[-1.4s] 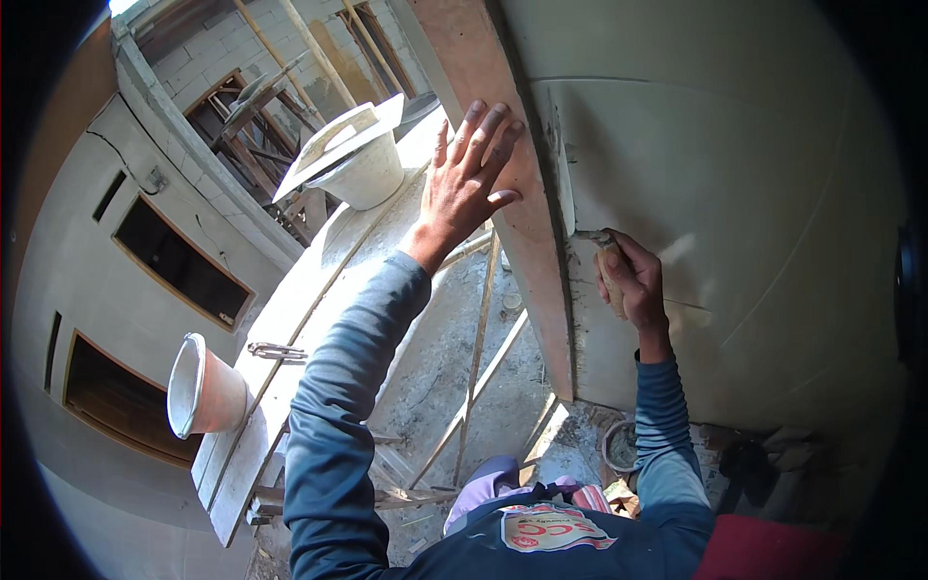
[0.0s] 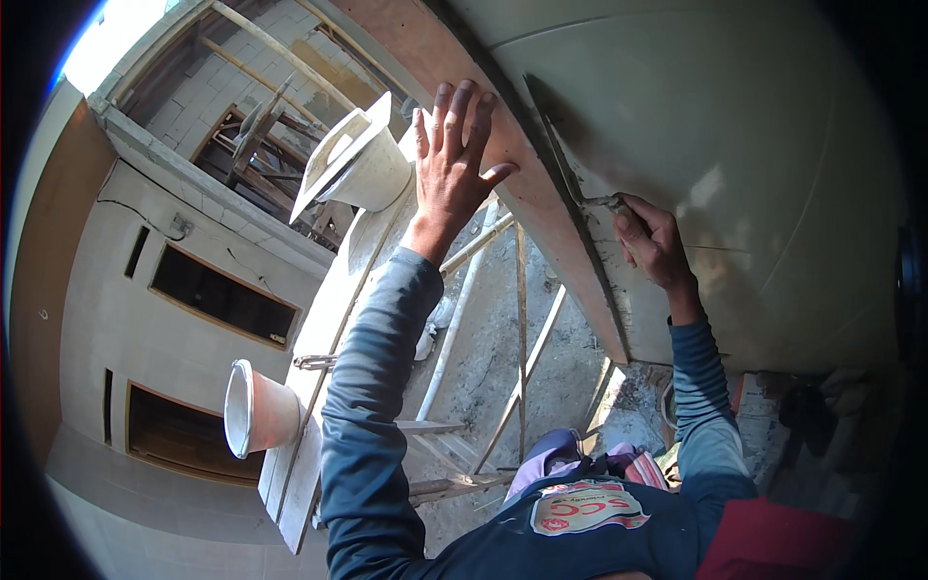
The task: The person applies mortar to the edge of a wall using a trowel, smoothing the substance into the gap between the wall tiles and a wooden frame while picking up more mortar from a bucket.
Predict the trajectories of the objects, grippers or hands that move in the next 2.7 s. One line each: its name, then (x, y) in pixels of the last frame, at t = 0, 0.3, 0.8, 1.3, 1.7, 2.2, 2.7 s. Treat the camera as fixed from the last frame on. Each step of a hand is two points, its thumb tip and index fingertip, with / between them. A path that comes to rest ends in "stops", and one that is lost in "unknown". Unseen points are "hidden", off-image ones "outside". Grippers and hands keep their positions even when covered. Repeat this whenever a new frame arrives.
metal trowel with wooden handle: (568, 174) (555, 217) (567, 222) (501, 86) (497, 60) (569, 199) (578, 185)
right hand: (615, 214)/(602, 198) (609, 245)/(595, 229) (613, 258)/(599, 236) (559, 133)/(565, 137) (559, 96)/(569, 113) (604, 242)/(606, 221) (615, 237)/(614, 223)

